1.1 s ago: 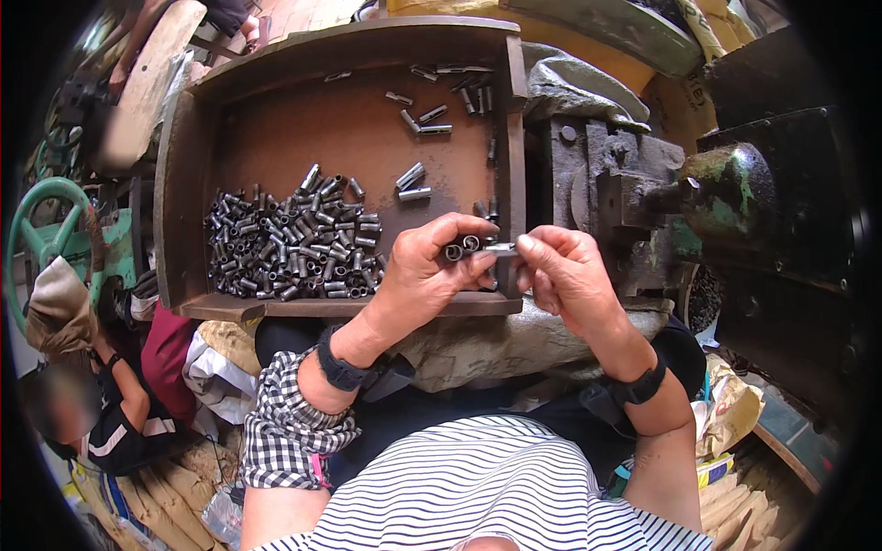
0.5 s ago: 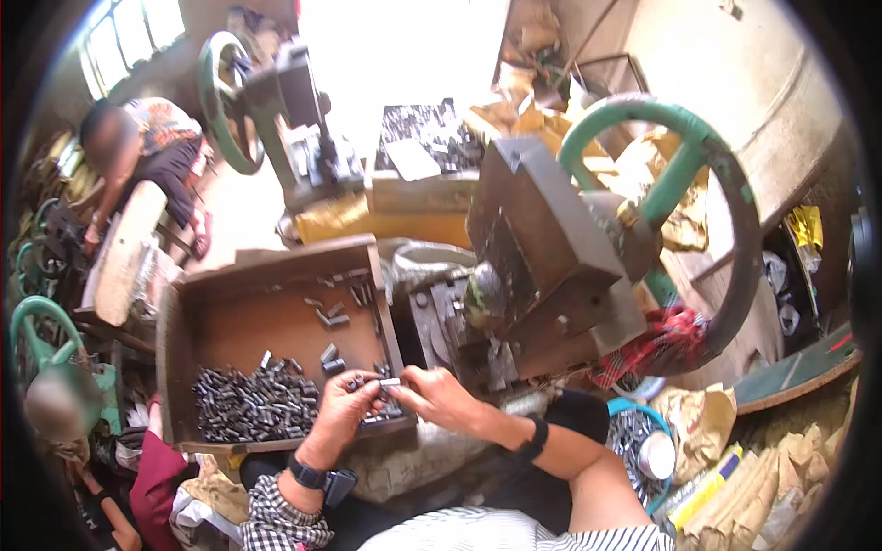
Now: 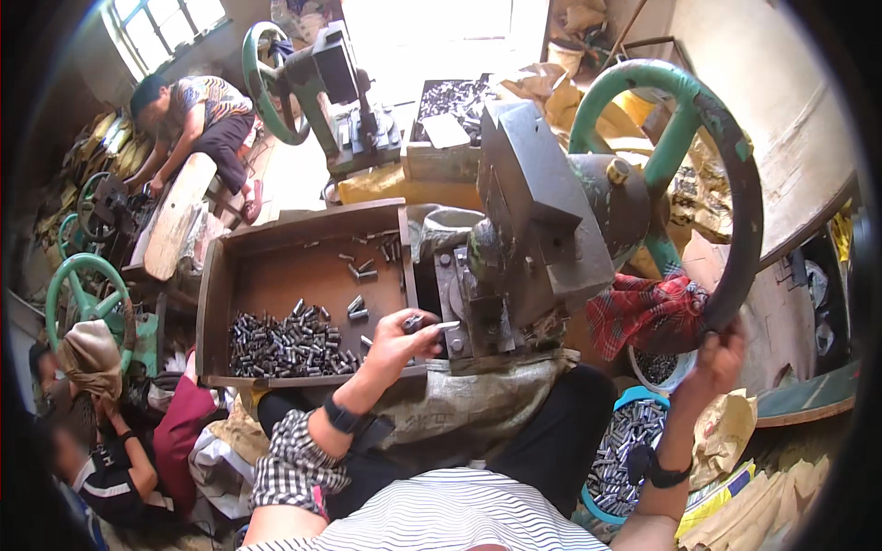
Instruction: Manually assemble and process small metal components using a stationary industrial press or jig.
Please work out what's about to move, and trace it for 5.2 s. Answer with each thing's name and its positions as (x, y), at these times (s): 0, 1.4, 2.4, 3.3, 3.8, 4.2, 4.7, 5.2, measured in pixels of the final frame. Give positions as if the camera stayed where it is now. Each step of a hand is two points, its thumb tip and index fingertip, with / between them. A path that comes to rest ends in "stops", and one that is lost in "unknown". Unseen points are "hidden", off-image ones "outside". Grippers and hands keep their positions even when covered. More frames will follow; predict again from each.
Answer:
small silver metal tube: (448, 325) (462, 295) hidden hidden hidden hidden hidden hidden
bunch of small metal tubes: (412, 324) (445, 289) (448, 294) (448, 292) (466, 295) (455, 300) hidden hidden
left hand: (432, 328)/(433, 325) (462, 295)/(461, 294) (453, 296)/(460, 291) (444, 295)/(449, 287) (456, 295)/(459, 292) (452, 300)/(448, 295) (357, 342)/(355, 331) (356, 351)/(352, 340)

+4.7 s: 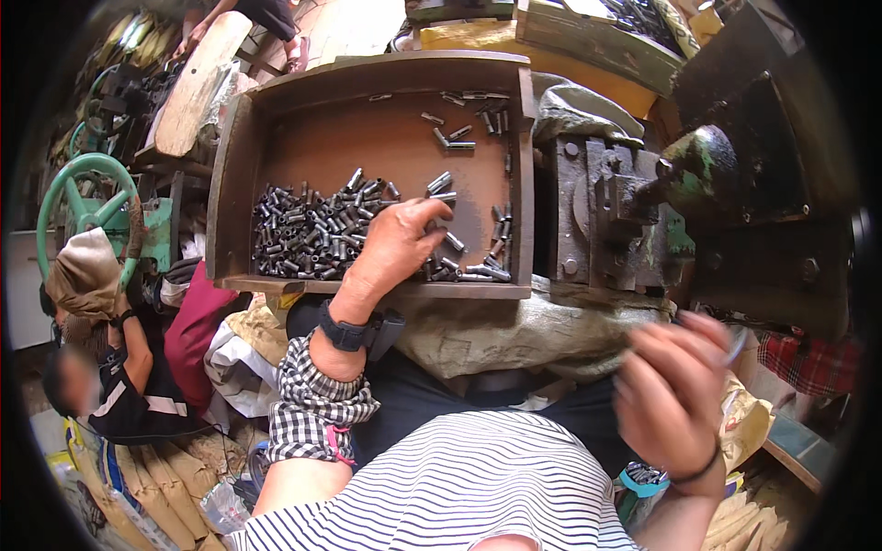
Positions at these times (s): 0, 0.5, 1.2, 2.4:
small silver metal tube: (444, 197) (442, 195) hidden (511, 228)
left hand: (440, 231)/(441, 215) (435, 241)/(431, 225) (451, 253)/(445, 242) (496, 231)/(502, 226)
right hand: (642, 383)/(648, 351) (477, 204)/(469, 193) (520, 265)/(526, 249) (536, 224)/(534, 227)

